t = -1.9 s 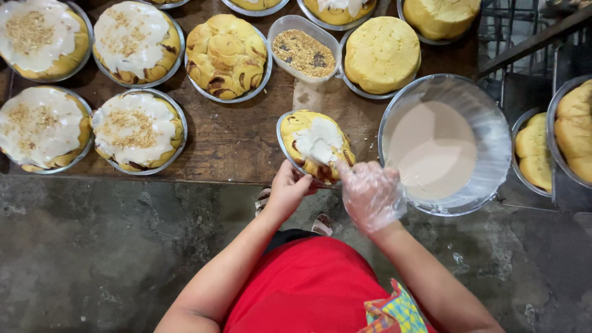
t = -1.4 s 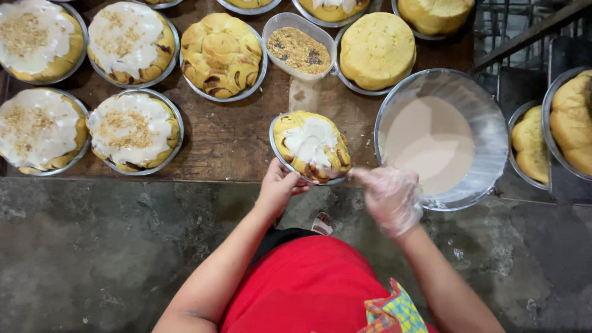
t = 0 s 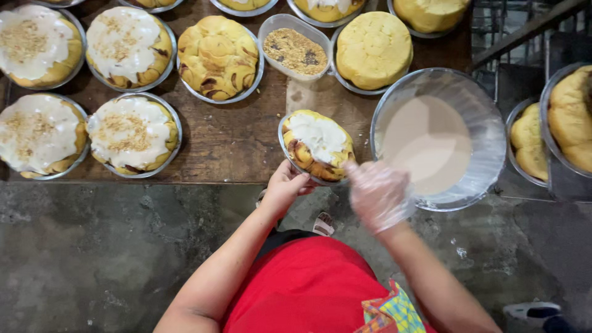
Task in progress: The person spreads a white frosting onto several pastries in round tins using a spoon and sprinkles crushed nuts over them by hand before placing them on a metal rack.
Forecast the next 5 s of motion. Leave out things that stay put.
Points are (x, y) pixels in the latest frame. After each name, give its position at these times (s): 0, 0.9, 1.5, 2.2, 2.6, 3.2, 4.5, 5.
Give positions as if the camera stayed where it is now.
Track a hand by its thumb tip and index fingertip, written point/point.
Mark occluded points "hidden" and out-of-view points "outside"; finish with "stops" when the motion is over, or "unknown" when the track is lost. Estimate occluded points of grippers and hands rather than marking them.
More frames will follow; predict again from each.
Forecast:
round swirled pastry in a tin, topped with white frosting: (316, 146) (315, 149) (314, 145) (330, 175) (329, 168) (320, 162) (315, 158) (309, 156)
metal spoon: (342, 162) (344, 183) (394, 173) (393, 180) (355, 175) (326, 175) (346, 164) (402, 175)
left hand: (307, 174)/(307, 162) (291, 166)/(290, 162) (294, 185)/(293, 178) (322, 220)/(325, 217) (312, 203)/(318, 202) (303, 184)/(307, 182) (285, 168)/(291, 165) (266, 159)/(267, 155)
right hand: (354, 171)/(348, 164) (375, 194)/(365, 182) (404, 184)/(398, 174) (402, 194)/(398, 186) (381, 189)/(368, 178) (349, 187)/(340, 177) (368, 181)/(354, 169) (408, 180)/(408, 178)

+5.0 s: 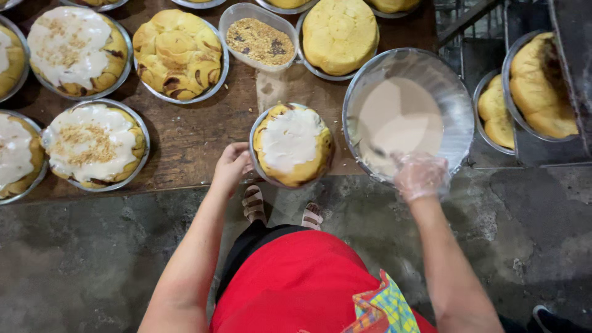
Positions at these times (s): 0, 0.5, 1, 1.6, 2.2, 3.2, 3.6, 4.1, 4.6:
round swirled pastry in a tin, topped with white frosting: (291, 144) (300, 137) (302, 140) (294, 138) (281, 131) (290, 136) (287, 134) (283, 131) (291, 132)
metal spoon: (386, 155) (336, 155) (318, 147) (320, 162) (382, 165) (308, 154) (315, 155) (386, 166) (318, 148)
left hand: (247, 151)/(248, 147) (284, 175)/(283, 166) (292, 168)/(289, 154) (278, 159)/(276, 151) (262, 172)/(259, 165) (283, 163)/(282, 155) (274, 163)/(273, 155) (264, 172)/(261, 164) (285, 166)/(283, 156)
right hand: (392, 160)/(391, 158) (364, 167)/(352, 156) (342, 156)/(331, 149) (342, 175)/(328, 163) (397, 173)/(389, 168) (325, 165)/(311, 159) (332, 171)/(320, 161) (404, 176)/(398, 169) (339, 159)/(327, 147)

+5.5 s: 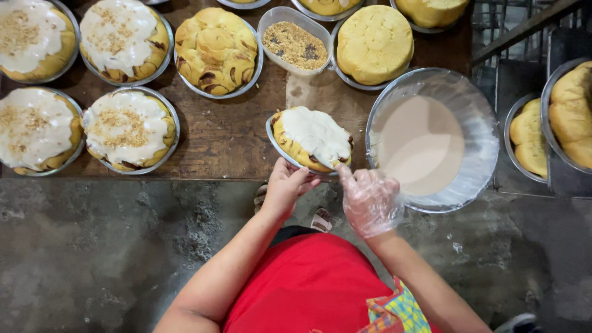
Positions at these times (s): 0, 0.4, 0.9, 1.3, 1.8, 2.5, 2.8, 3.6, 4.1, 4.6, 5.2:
round swirled pastry in a tin, topped with white frosting: (310, 140) (316, 147) (296, 144) (303, 139) (307, 143) (296, 149) (301, 148) (286, 142) (286, 144) (249, 151) (238, 140)
metal spoon: (337, 165) (334, 169) (396, 180) (317, 152) (314, 163) (331, 147) (334, 157) (433, 170) (420, 188) hidden hidden
clear plastic tub of crushed nuts: (295, 43) (295, 43) (295, 43) (295, 43) (295, 43) (295, 43) (295, 43) (295, 43) (295, 43) (279, 36) (294, 33)
left hand: (304, 166)/(301, 159) (298, 170)/(297, 161) (277, 187)/(277, 181) (294, 176)/(291, 165) (302, 173)/(300, 164) (278, 173)/(275, 162) (278, 171)/(277, 161) (252, 168)/(250, 161) (257, 171)/(254, 168) (220, 180)/(221, 170) (201, 170)/(202, 164)
right hand: (352, 183)/(341, 166) (354, 182)/(340, 166) (413, 186)/(410, 183) (346, 165)/(330, 150) (334, 178)/(321, 164) (354, 157)/(342, 156) (356, 175)/(343, 167) (444, 186)/(438, 178) (423, 166)/(421, 156) (291, 82)/(297, 80) (301, 60)/(304, 36)

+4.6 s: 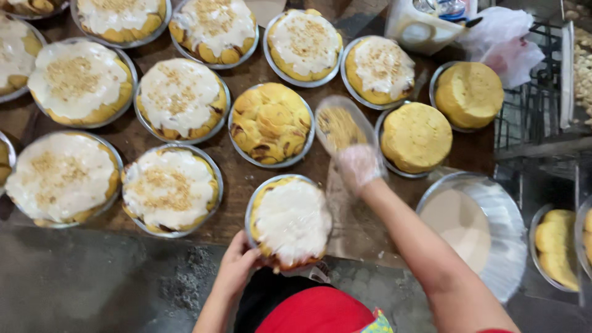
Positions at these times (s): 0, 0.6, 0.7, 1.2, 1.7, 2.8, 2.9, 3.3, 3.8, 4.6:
round swirled pastry in a tin, topped with white frosting: (290, 222) (285, 213) (289, 211) (308, 181) (327, 166) (318, 156) (317, 156) (313, 150) (310, 155) (448, 207)
left hand: (259, 250)/(260, 239) (247, 243)/(248, 235) (250, 240)/(250, 232) (273, 207)/(273, 199) (296, 190)/(296, 183) (285, 188)/(284, 181) (284, 188)/(283, 181) (280, 186)/(280, 175) (278, 186)/(276, 178) (378, 213)/(390, 194)
right hand: (344, 166)/(348, 164) (350, 143)/(356, 122) (349, 144)/(351, 126) (365, 118)/(362, 116) (332, 148)/(329, 140) (352, 150)/(343, 145) (349, 146)/(336, 141) (357, 157)/(330, 144) (353, 126)/(345, 114) (517, 265)/(497, 252)

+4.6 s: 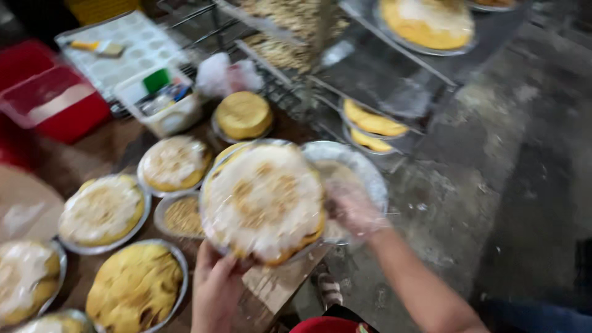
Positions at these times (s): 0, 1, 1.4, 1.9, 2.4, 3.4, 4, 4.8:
round swirled pastry in a tin, topped with white frosting: (265, 202) (413, 106) hidden hidden hidden hidden hidden hidden
plain golden pastry with brown swirls: hidden hidden hidden hidden hidden (301, 202) outside (257, 258)
round metal tin: hidden hidden hidden hidden hidden (265, 252) outside (255, 257)
worn metal baking tray: (370, 104) (390, 126) (381, 130) (391, 121) stops
left hand: (232, 259)/(227, 238) (340, 140)/(333, 140) (327, 143)/(323, 141) (314, 160)/(306, 162) (322, 159)/(324, 155) (275, 288)/(268, 277) outside (278, 268)/(271, 261)
right hand: (327, 186)/(319, 188) (426, 105)/(422, 109) (425, 82)/(418, 77) (448, 116)/(445, 115) (392, 148)/(382, 145) (329, 196)/(313, 187) outside (455, 179)/(449, 179)

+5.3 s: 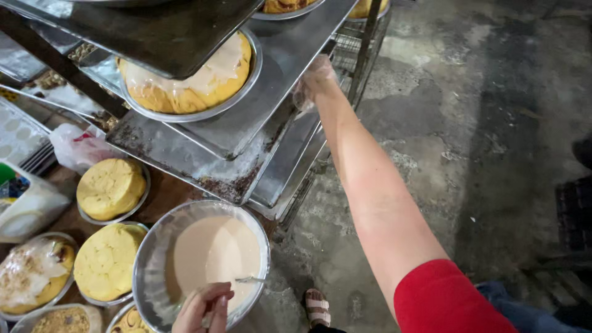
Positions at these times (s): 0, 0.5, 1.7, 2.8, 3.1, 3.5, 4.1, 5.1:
round swirled pastry in a tin, topped with white frosting: hidden (352, 83) outside (239, 324) (285, 260) (293, 163) hidden hidden
golden pastry with browned top in a tin: hidden hidden hidden hidden (299, 143) (299, 143) (299, 143) (319, 218)
left hand: (221, 295)/(224, 287) (232, 293)/(237, 282) outside (165, 322)/(203, 303) (194, 308)/(218, 290) outside/(200, 318) (203, 319)/(215, 306) (217, 332)/(227, 314)
right hand: (297, 70)/(295, 70) (386, 109)/(387, 96) outside outside (348, 286)/(345, 273) (327, 182)/(328, 177) (322, 121)/(319, 125) (362, 237)/(368, 224)

